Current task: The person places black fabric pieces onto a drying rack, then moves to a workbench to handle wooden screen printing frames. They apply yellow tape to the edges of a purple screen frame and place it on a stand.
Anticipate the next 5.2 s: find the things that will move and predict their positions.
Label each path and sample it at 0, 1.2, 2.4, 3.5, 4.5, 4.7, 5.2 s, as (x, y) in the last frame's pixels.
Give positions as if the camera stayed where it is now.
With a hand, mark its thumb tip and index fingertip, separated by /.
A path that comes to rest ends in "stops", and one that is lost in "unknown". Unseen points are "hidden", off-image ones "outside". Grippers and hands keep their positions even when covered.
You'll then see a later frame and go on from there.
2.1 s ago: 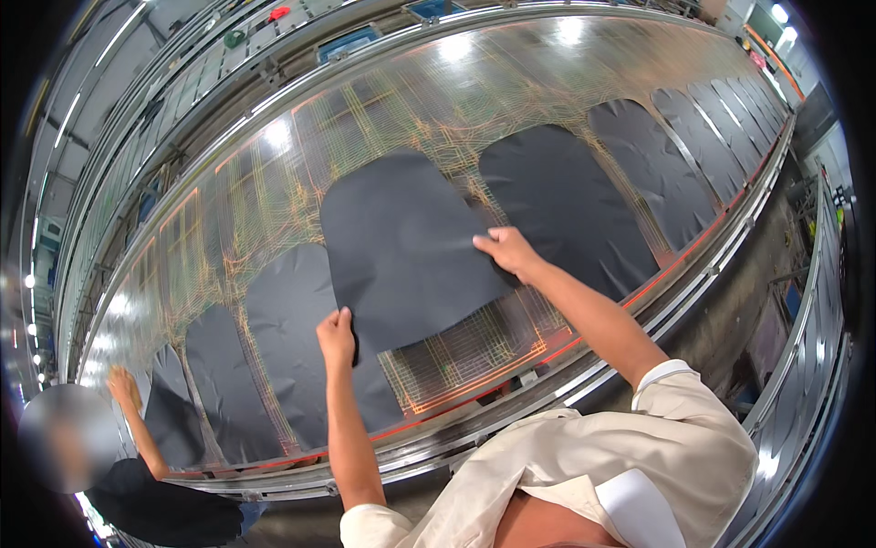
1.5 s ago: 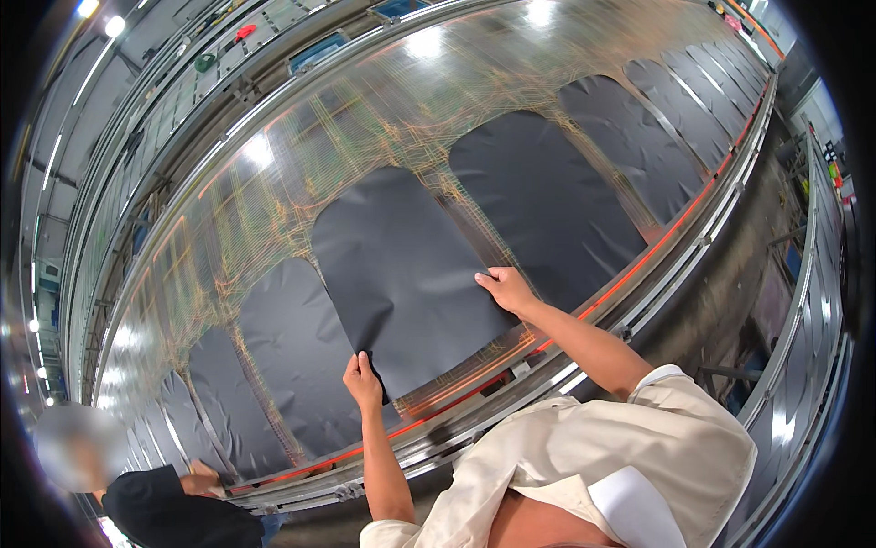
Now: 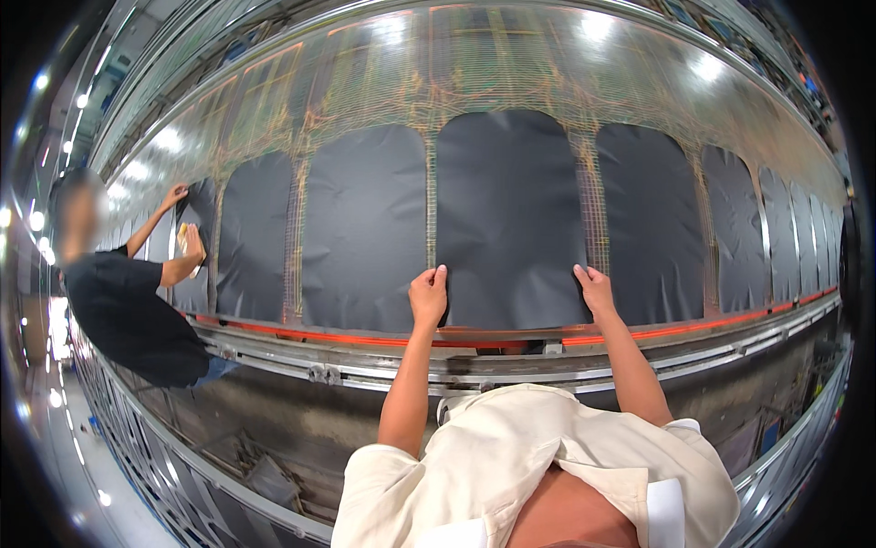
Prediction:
left hand: (442, 266)/(438, 283) (441, 276)/(437, 290) (439, 285)/(435, 293) (442, 174)/(436, 176) (437, 158)/(434, 169) (437, 158)/(432, 167) (455, 209)/(444, 196)
right hand: (575, 266)/(571, 274) (576, 271)/(573, 279) (572, 282)/(577, 297) (540, 179)/(554, 183) (563, 156)/(573, 175) (564, 156)/(572, 174) (546, 162)/(551, 161)

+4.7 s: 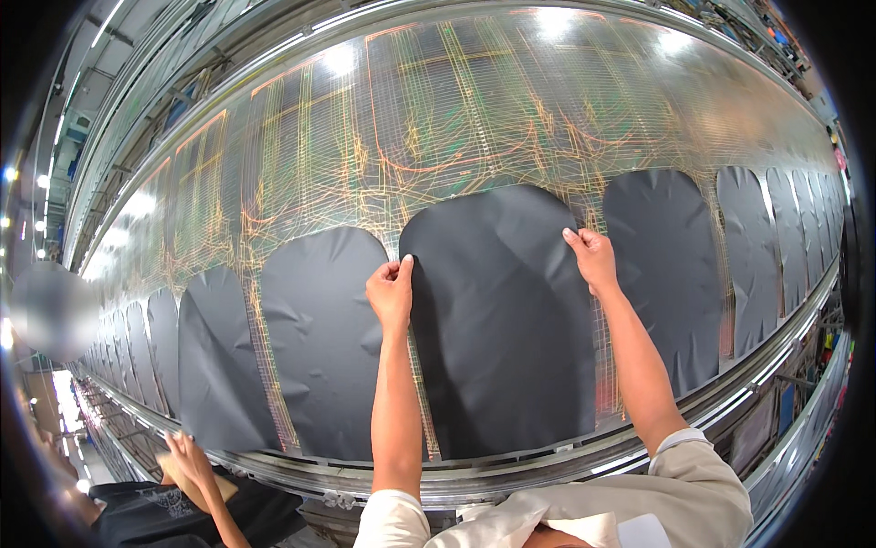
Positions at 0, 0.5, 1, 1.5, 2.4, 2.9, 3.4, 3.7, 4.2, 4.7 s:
black rounded fabric piece: (500, 319) (494, 327) (498, 317) (501, 319) (499, 323) (499, 323) (499, 323) (499, 323) (500, 326) (510, 334)
left hand: (408, 257)/(404, 266) (440, 330)/(424, 316) (465, 336)/(446, 311) (475, 261)/(461, 226) (583, 237)/(562, 194) (605, 388)/(606, 341) (590, 435)/(591, 395) (551, 393)/(542, 360) (452, 428)/(426, 417) (486, 434)/(477, 451)
right hand: (566, 231)/(577, 253) (549, 257)/(553, 250) (565, 238)/(571, 246) (567, 239)/(569, 245) (611, 306)/(606, 308) (604, 426)/(601, 431) (604, 422)/(601, 421) (601, 394)/(598, 386) (514, 333)/(512, 295) (503, 323)/(505, 279)

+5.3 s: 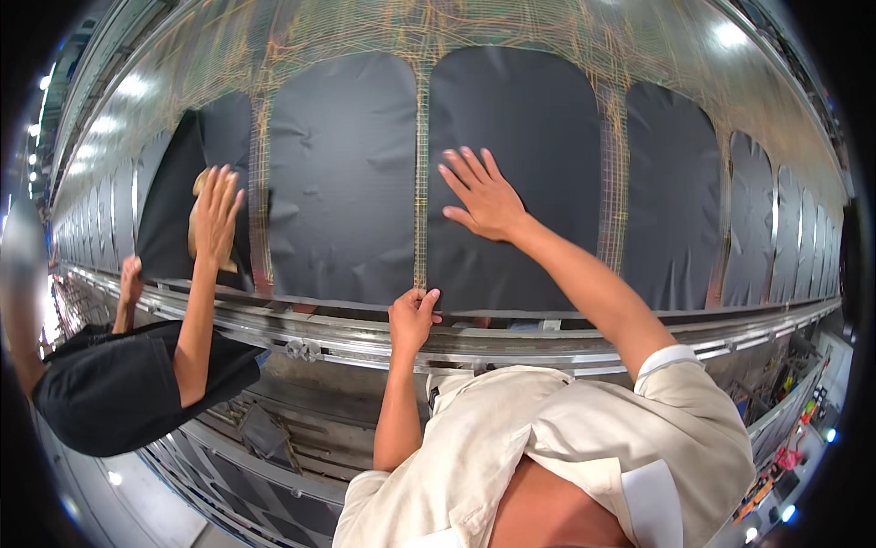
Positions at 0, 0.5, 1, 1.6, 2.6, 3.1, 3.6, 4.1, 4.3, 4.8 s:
left hand: (436, 289)/(432, 305) (396, 273)/(396, 281) (519, 232)/(514, 195) (525, 174)/(503, 131) (359, 133)/(334, 111) (390, 243)/(358, 219) (534, 336)/(531, 315) (657, 412)/(661, 399) (683, 410)/(684, 399) (759, 274)/(760, 258)
right hand: (444, 221)/(442, 173) (454, 312)/(438, 274) (499, 334)/(482, 297) (514, 120)/(492, 90) (519, 221)/(520, 185) (514, 227)/(517, 192) outside (696, 481)/(706, 470) (693, 454)/(698, 442) (660, 431)/(655, 429)

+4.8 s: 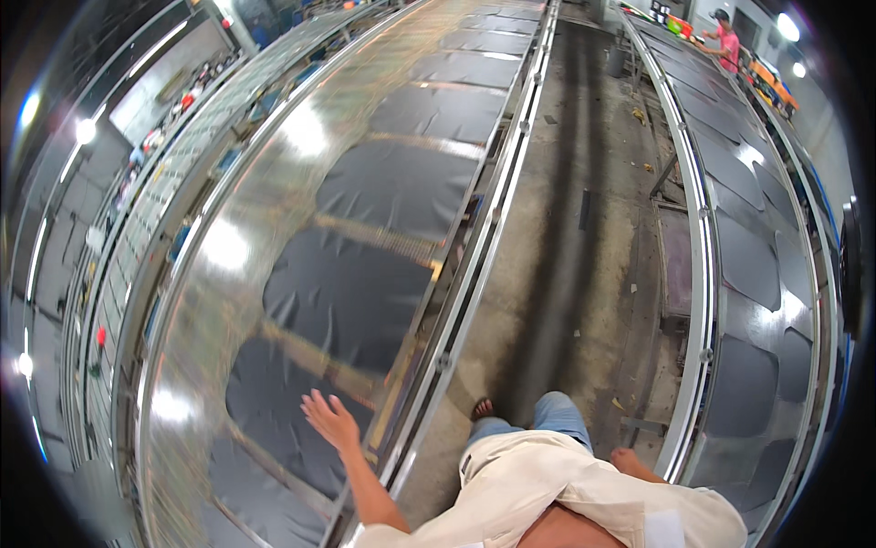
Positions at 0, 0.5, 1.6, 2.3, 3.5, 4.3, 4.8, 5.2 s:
black rounded fabric piece: (438, 112) (438, 112) (438, 112) (441, 115) (445, 86) (446, 133) stops
left hand: (334, 393)/(318, 388) (499, 173)/(488, 168) (482, 158)/(478, 174) (469, 132)/(481, 136) (441, 86)/(458, 90) (485, 158)/(497, 164) (487, 156)/(492, 165) (493, 107)/(473, 105)
right hand: (609, 454)/(606, 456) (640, 283)/(638, 281) (511, 102)/(511, 104) (494, 102)/(504, 103) (477, 46)/(484, 57) (508, 104)/(518, 109) stops

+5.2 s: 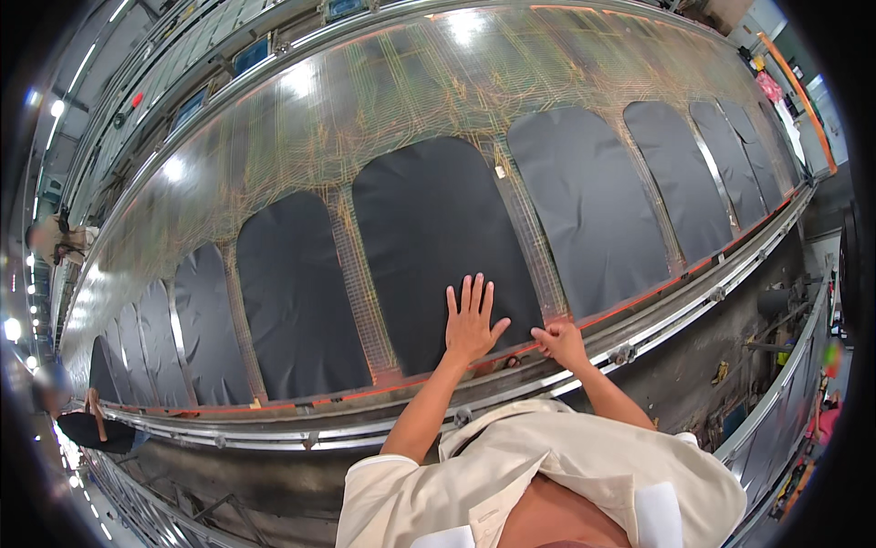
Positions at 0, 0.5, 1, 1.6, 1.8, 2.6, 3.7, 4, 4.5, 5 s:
black rounded fabric piece: (438, 253) (438, 253) (438, 253) (449, 255) (451, 253) (442, 248) (452, 266) (447, 273) stops
left hand: (503, 317)/(486, 283) (487, 205)/(471, 176) (546, 325)/(544, 294) (419, 359)/(417, 376) (425, 357)/(421, 382) (385, 339)/(390, 355) (419, 174)/(418, 172) (437, 215)/(434, 213) (425, 184)/(421, 176) (437, 205)/(439, 201)
right hand: (535, 331)/(541, 345) (537, 339)/(543, 356) (550, 314)/(553, 309) (440, 260)/(441, 217) (424, 275)/(428, 227) (418, 402)/(394, 366) (448, 262)/(428, 235) stops

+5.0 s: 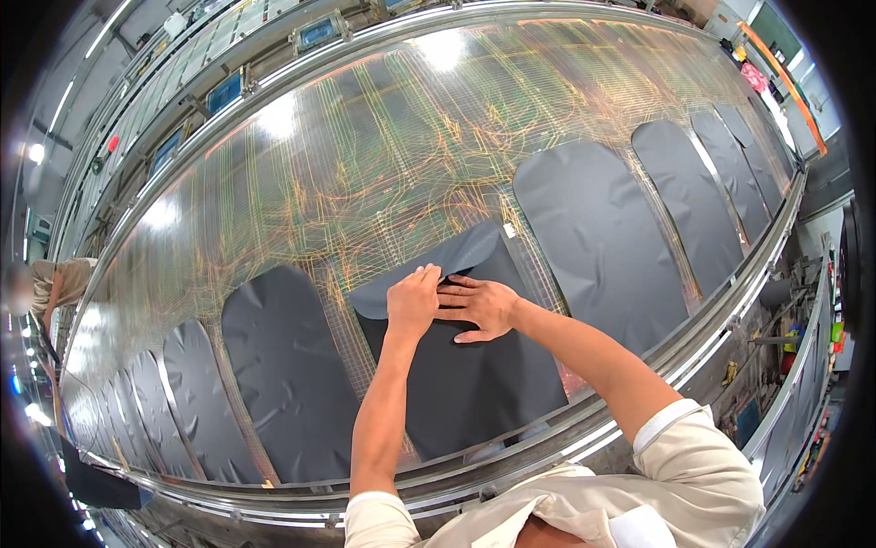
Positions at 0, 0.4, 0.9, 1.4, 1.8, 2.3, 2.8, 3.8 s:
black rounded fabric piece: (458, 349) (461, 364) (452, 348) (447, 318) stops
left hand: (436, 278)/(437, 272) (453, 310)/(455, 297) (481, 319)/(475, 301) (509, 380)/(498, 349) (412, 266)/(390, 239) (442, 333)/(407, 313) (459, 426)/(427, 411) (523, 409)/(516, 373)
right hand: (457, 340)/(430, 311) (470, 355)/(452, 347) (442, 342)/(410, 329) (392, 223)/(376, 201) (447, 219)/(436, 189) (472, 347)/(468, 311) (508, 400)/(499, 373) (571, 363)/(577, 360)

